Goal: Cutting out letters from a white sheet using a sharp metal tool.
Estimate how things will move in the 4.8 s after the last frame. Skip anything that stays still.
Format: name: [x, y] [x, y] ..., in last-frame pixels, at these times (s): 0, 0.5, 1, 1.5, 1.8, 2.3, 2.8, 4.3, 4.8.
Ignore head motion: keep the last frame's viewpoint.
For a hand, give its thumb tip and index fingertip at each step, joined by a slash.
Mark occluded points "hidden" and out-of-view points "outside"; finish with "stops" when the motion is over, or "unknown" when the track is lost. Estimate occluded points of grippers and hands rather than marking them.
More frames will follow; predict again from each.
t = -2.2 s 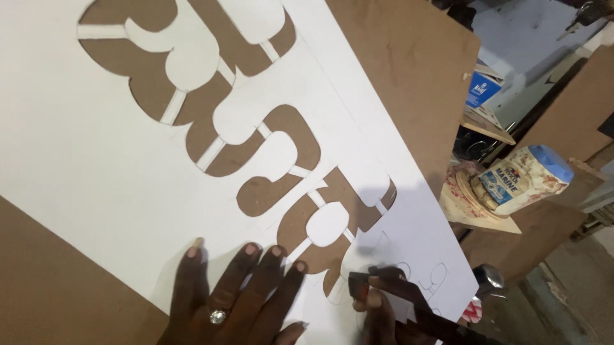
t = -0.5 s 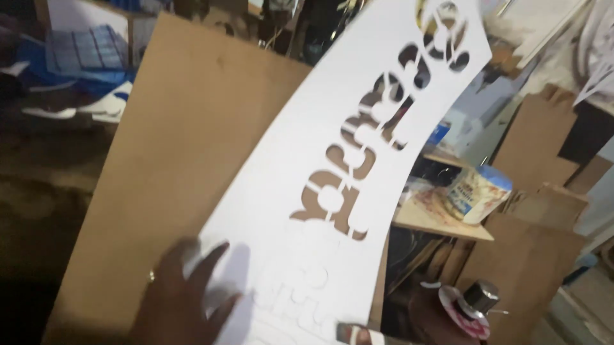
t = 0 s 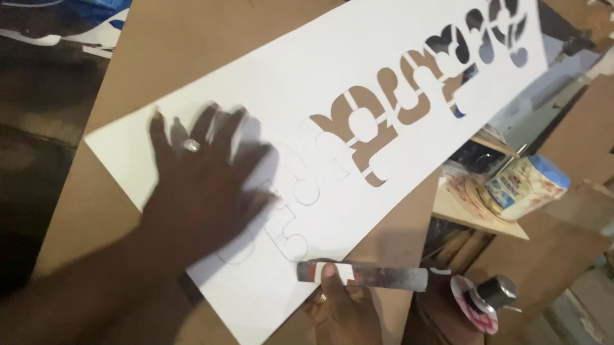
white stencil sheet: [331, 149] [330, 128] [320, 131] [319, 127] [319, 126] [320, 125] [319, 124] [293, 142] [289, 136]
long metal cutting blade: [363, 276] [448, 214] [438, 167] [428, 165] [424, 147] [429, 153] [442, 164] [423, 180] [419, 191]
left hand: [268, 198]/[260, 143] [294, 203]/[295, 152] [298, 211]/[295, 159] [297, 205]/[295, 156] [298, 205]/[295, 152] [300, 204]/[299, 150] [301, 205]/[299, 150] [302, 200]/[303, 149] [301, 195]/[297, 143]
right hand: [330, 262]/[323, 255] [389, 267]/[387, 256] [374, 175]/[371, 172] [371, 172]/[371, 168] [368, 165]/[369, 165] [369, 210]/[374, 172] [376, 197]/[384, 185] [357, 167]/[354, 167] [354, 162]/[347, 177]

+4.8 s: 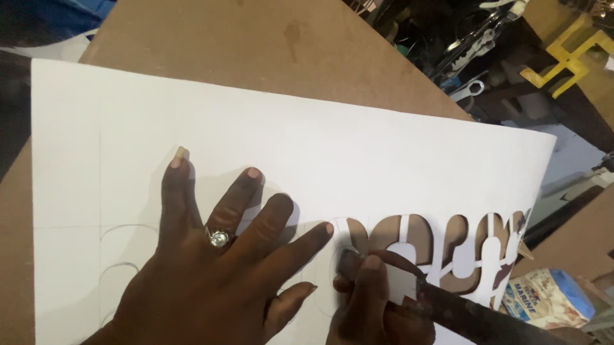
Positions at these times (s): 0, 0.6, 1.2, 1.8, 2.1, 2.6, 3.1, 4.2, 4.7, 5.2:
white stencil sheet: [307, 216] [302, 217] [303, 216] [304, 217] [304, 215] [310, 213] [305, 178] [310, 202] stops
long metal cutting blade: [456, 311] [455, 302] [452, 298] [450, 287] [452, 285] [455, 271] [448, 238] [441, 224] [443, 219] [445, 210]
left hand: [308, 304]/[317, 230] [303, 301]/[310, 228] [305, 299]/[311, 226] [304, 299]/[312, 231] [304, 299]/[311, 229] [304, 297]/[315, 226] [288, 247]/[311, 186] [293, 240]/[312, 181] stops
right hand: [375, 250]/[360, 262] [374, 258]/[362, 255] [377, 249]/[362, 251] [370, 255]/[361, 251] [364, 250]/[355, 253] [356, 251]/[357, 253] [354, 221]/[354, 220] [349, 218]/[347, 228] [343, 225]/[343, 231] [349, 232]/[350, 237]

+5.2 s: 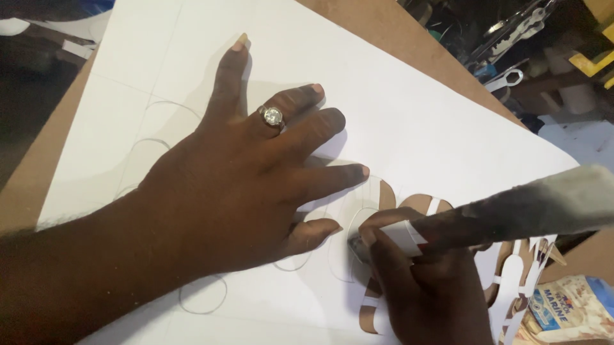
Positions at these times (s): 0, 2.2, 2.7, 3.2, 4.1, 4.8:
white stencil sheet: [345, 196] [340, 143] [346, 230] [333, 221] [330, 213] [331, 210]
long metal cutting blade: [485, 219] hidden hidden [450, 323] [458, 296] [461, 289]
left hand: [326, 229]/[351, 170] [336, 236]/[351, 158] [317, 276]/[329, 258] [323, 288]/[321, 256] [316, 277]/[317, 253] [318, 280]/[319, 248]

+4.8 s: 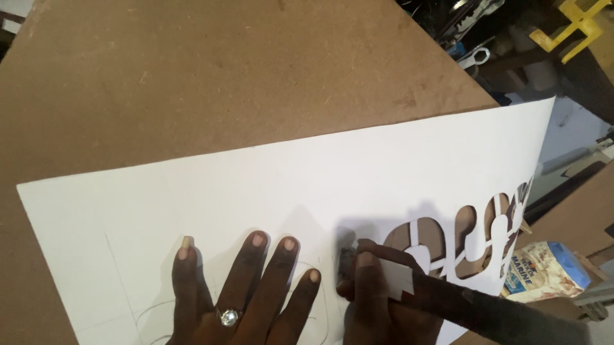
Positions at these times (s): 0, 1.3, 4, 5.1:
white stencil sheet: [312, 235] [321, 239] [358, 265] [322, 254]
left hand: [303, 323]/[302, 280] outside/[308, 267] [309, 307]/[353, 230] [309, 299]/[348, 212]
right hand: [369, 249]/[365, 250] [354, 268]/[358, 259] unknown

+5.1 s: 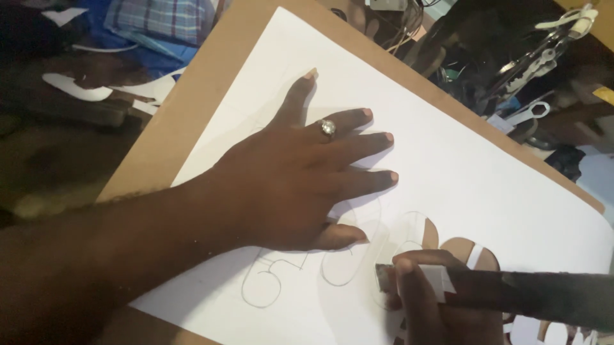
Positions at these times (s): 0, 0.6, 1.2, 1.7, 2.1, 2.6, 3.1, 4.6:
white stencil sheet: [369, 206] [360, 210] [362, 210] [360, 213] [355, 210] [361, 210] [358, 211] [332, 173]
long metal cutting blade: [494, 289] [493, 280] [492, 274] [487, 275] [488, 277] [498, 302] [524, 318] hidden
left hand: [357, 243]/[390, 175] [349, 246]/[380, 181] [351, 244]/[379, 181] [350, 240]/[377, 179] [348, 239]/[376, 178] [350, 241]/[378, 180] [349, 241]/[377, 181] [351, 209]/[342, 217]
right hand: [411, 256]/[409, 273] [403, 265]/[407, 278] [402, 274]/[407, 282] [403, 284]/[409, 282] [400, 294]/[399, 288] [412, 312]/[408, 307] [442, 298]/[447, 293] unknown

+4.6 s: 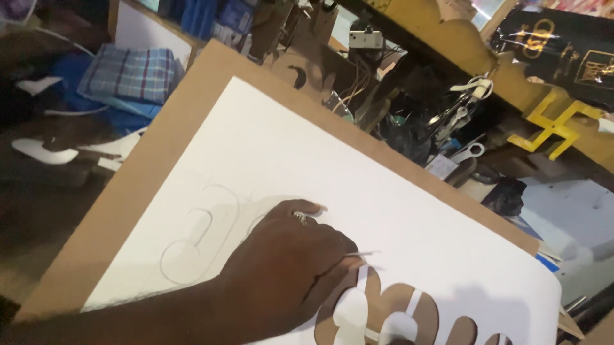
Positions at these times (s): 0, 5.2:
white stencil sheet: [331, 235] [325, 199]
left hand: [354, 269]/[346, 274] [318, 295]/[327, 264]

